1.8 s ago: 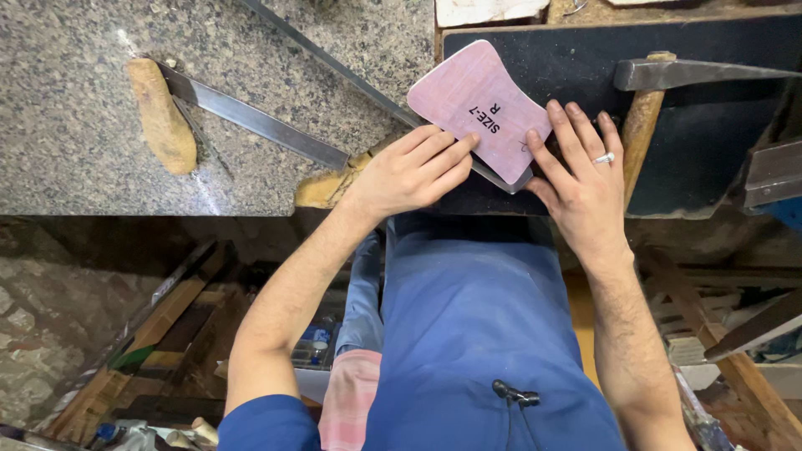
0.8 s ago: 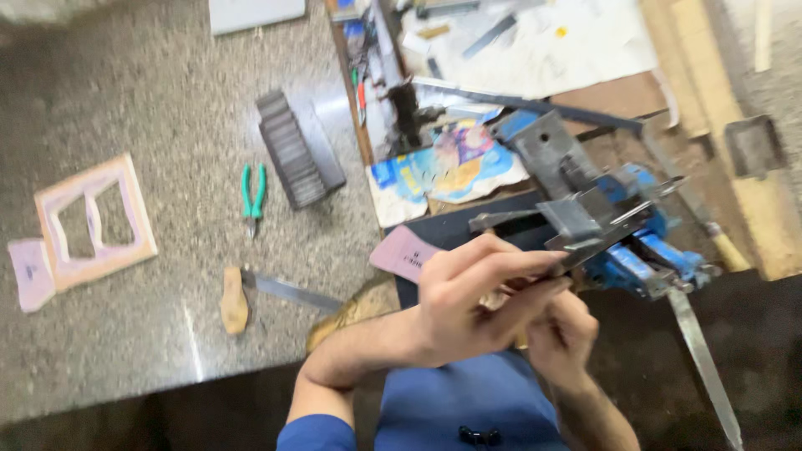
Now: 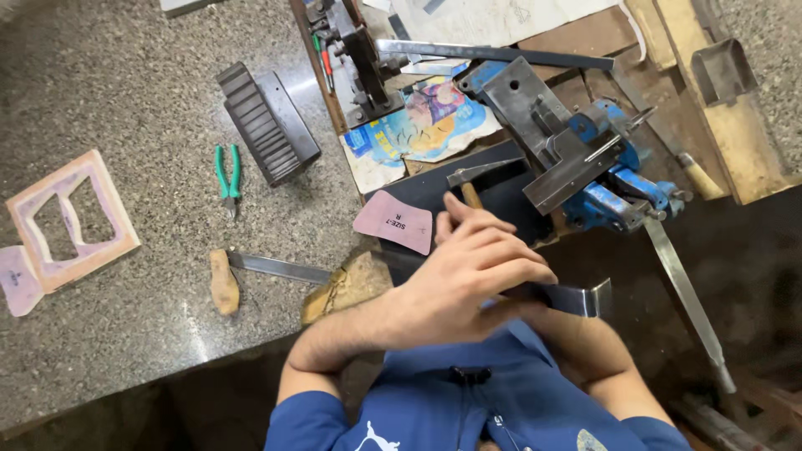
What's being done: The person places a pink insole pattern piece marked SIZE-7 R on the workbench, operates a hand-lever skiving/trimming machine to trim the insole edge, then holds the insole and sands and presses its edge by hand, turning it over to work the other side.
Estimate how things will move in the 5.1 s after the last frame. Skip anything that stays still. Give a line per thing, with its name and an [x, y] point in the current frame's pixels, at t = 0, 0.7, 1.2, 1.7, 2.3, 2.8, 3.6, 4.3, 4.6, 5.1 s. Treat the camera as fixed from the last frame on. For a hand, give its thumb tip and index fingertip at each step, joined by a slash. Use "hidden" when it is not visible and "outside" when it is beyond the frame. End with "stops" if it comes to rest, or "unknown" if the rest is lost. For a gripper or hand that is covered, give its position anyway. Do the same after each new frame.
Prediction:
long bent steel strip: [514, 288] [481, 182] [531, 165] [477, 60] [534, 83] [509, 118] [520, 112] [590, 53] [638, 63] [549, 77]
steel machine lever: [687, 301] [687, 301] [687, 301] [687, 301] [668, 340] [676, 361] [657, 341] [684, 260] stops
left hand: [527, 314]/[547, 278] [337, 188]/[335, 149] [451, 233]/[461, 212] [529, 171]/[525, 154] [523, 126]/[524, 117] [509, 131]/[508, 126] [504, 130]/[508, 123] [543, 141]/[537, 125] [511, 191]/[508, 181] [551, 213]/[584, 184]
right hand: [480, 218]/[454, 216] [511, 165]/[502, 182] [532, 97]/[544, 96] [688, 226]/[706, 215] [686, 375]/[712, 393] [699, 394]/[719, 407] [702, 387]/[724, 400] [641, 229]/[656, 209] [515, 207]/[536, 155] [598, 236]/[598, 220]

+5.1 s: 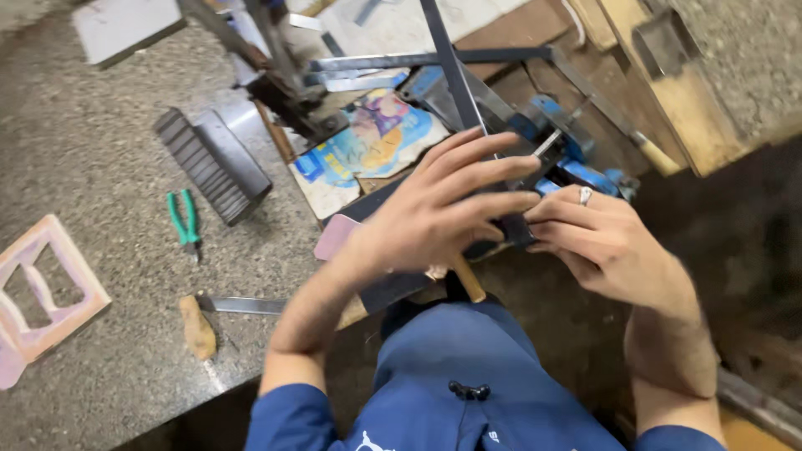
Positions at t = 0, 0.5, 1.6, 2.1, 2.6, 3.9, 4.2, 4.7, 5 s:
pink SIZE-7 R pattern piece: [337, 237] [337, 237] [337, 237] [337, 237] [337, 237] [337, 237] [358, 239] [363, 226] [314, 238]
long bent steel strip: [461, 94] [432, 61] [449, 121] [451, 120] [491, 73] [335, 252] [320, 219] [276, 235] [280, 242]
steel machine lever: [639, 250] [639, 250] [647, 321] [665, 321] [640, 283] [625, 279] stops
left hand: [484, 233]/[507, 203] [475, 138]/[500, 136] [445, 124]/[449, 116] [449, 125]/[448, 116] [477, 89]/[479, 75] [327, 253]/[337, 236] [332, 259]/[338, 234] [287, 269]/[292, 229] [284, 272]/[295, 232]
right hand: [541, 244]/[535, 231] [631, 241]/[690, 191] [678, 357]/[708, 370] [689, 354]/[715, 356] [657, 319]/[684, 306] [354, 291]/[347, 284] [394, 260]/[382, 212] [400, 243]/[396, 193] [347, 262]/[367, 185]

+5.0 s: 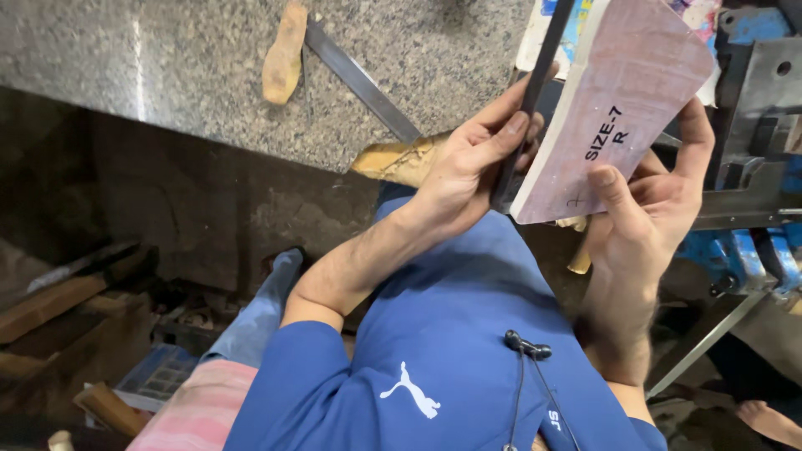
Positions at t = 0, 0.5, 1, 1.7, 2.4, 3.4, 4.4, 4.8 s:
pink SIZE-7 R pattern piece: [614, 110] [620, 115] [600, 128] [596, 137] [594, 142] [577, 122] [555, 136] [555, 136]
long bent steel strip: [541, 69] [556, 80] [554, 92] [550, 100] [554, 100] [502, 84] [481, 118] [566, 84]
left hand: [526, 112]/[550, 70] [530, 127]/[551, 89] [532, 131]/[553, 99] [530, 147]/[545, 109] [530, 160]/[541, 117] [526, 139]/[519, 116] [521, 127]/[496, 122] [577, 98]/[562, 82]
right hand: [596, 164]/[683, 99] [606, 169]/[686, 108] [590, 175]/[659, 118] [586, 187]/[650, 132] [580, 198]/[642, 145] [583, 141]/[611, 108] [592, 143]/[601, 148] [656, 106]/[667, 108]

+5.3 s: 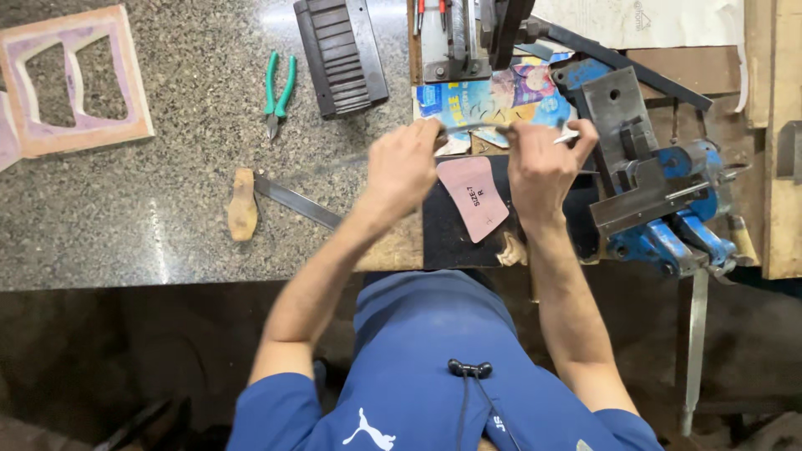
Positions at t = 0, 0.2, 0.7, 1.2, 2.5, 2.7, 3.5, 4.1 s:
pink SIZE-7 R pattern piece: [474, 197] [474, 197] [474, 197] [469, 201] [475, 208] [475, 209] [452, 205] [457, 216]
long bent steel strip: [407, 140] [390, 162] [382, 119] [387, 148] [415, 169] [407, 174] [365, 202] [362, 207]
left hand: [439, 141]/[437, 135] [417, 154]/[419, 151] [423, 164]/[431, 145] [395, 170]/[397, 140] [421, 196]/[421, 167] [429, 206]/[426, 179] [418, 229]/[414, 204] [427, 243]/[439, 206]
right hand: [507, 129]/[515, 127] [488, 174]/[491, 169] [442, 213]/[447, 214] [468, 218]/[493, 193] [438, 282]/[517, 196] [455, 264]/[519, 188] [461, 244]/[478, 189] [475, 273]/[477, 232]

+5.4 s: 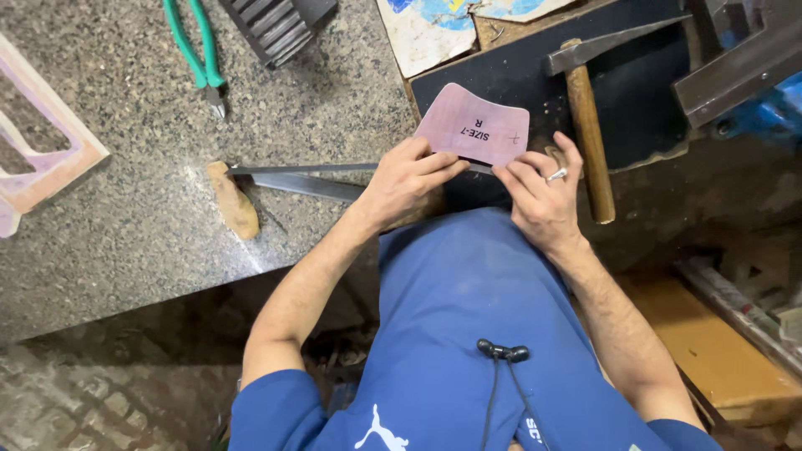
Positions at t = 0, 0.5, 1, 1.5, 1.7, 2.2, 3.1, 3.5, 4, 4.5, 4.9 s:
pink SIZE-7 R pattern piece: [474, 128] [474, 128] [475, 124] [482, 124] [495, 121] [497, 120] [491, 109] stops
long bent steel strip: [370, 167] [377, 176] [369, 169] [372, 165] [381, 166] [381, 152] [382, 152] [310, 137] [239, 56] [228, 57] [222, 50]
wooden-handled hammer: [585, 123] [585, 123] [585, 123] [585, 123] [585, 123] [585, 123] [585, 123] [603, 113] [507, 102] outside outside
left hand: [436, 185]/[464, 163] [443, 191]/[468, 170] [431, 157]/[447, 124] [448, 171]/[458, 122] [453, 171]/[467, 119] [455, 164]/[471, 116] [438, 166]/[475, 148] [363, 130]/[379, 98] [277, 3]/outside outside outside
right hand: [515, 182]/[501, 167] [521, 186]/[505, 172] [530, 164]/[512, 138] [537, 166]/[519, 144] [551, 166]/[535, 140] [550, 169]/[535, 142] [563, 161]/[552, 148] [590, 142]/[612, 106] [511, 146]/[518, 81] [373, 6]/outside outside

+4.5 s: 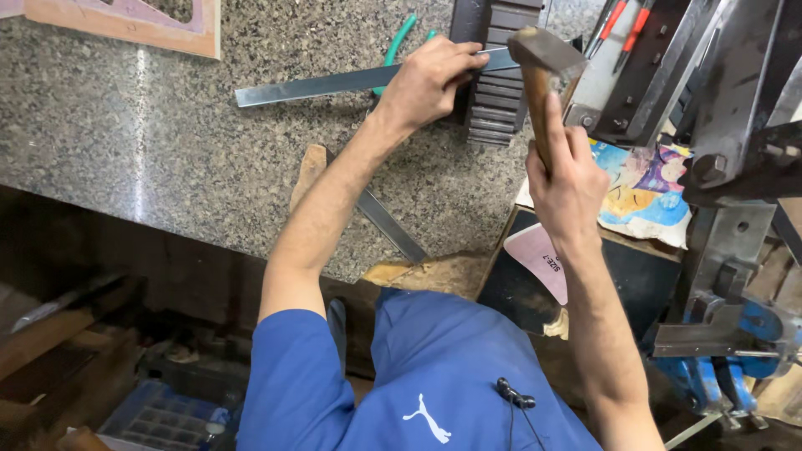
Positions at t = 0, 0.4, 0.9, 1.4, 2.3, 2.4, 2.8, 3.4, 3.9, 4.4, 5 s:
pink SIZE-7 R pattern piece: [540, 259] [540, 259] [540, 259] [540, 259] [524, 249] [521, 248] [522, 254] [527, 260] [526, 259] [526, 256] [549, 259]
long bent steel strip: [391, 76] [398, 72] [396, 71] [392, 102] [439, 221] [435, 218] [425, 231] [433, 233] [432, 230] [433, 229] [441, 227]
wooden-handled hammer: [541, 103] [548, 90] [537, 96] [567, 268] [611, 315] stops
left hand: [466, 75]/[487, 54] [468, 73]/[492, 51] [457, 74]/[489, 50] [440, 105]/[469, 90] [473, 253]/[496, 243] [467, 250]/[497, 230] [471, 259]/[501, 241] [478, 264]/[508, 248] [476, 260]/[504, 247] [479, 263]/[505, 244] [509, 266]/[567, 250]
right hand: [534, 147]/[555, 94] [540, 137]/[559, 83] [529, 143]/[546, 87] [548, 302]/[580, 260] [522, 311]/[548, 282] [526, 303]/[545, 277] [528, 302]/[541, 274] [535, 315]/[542, 284] [536, 310]/[542, 281] [536, 306]/[543, 277] [567, 321]/[604, 301]

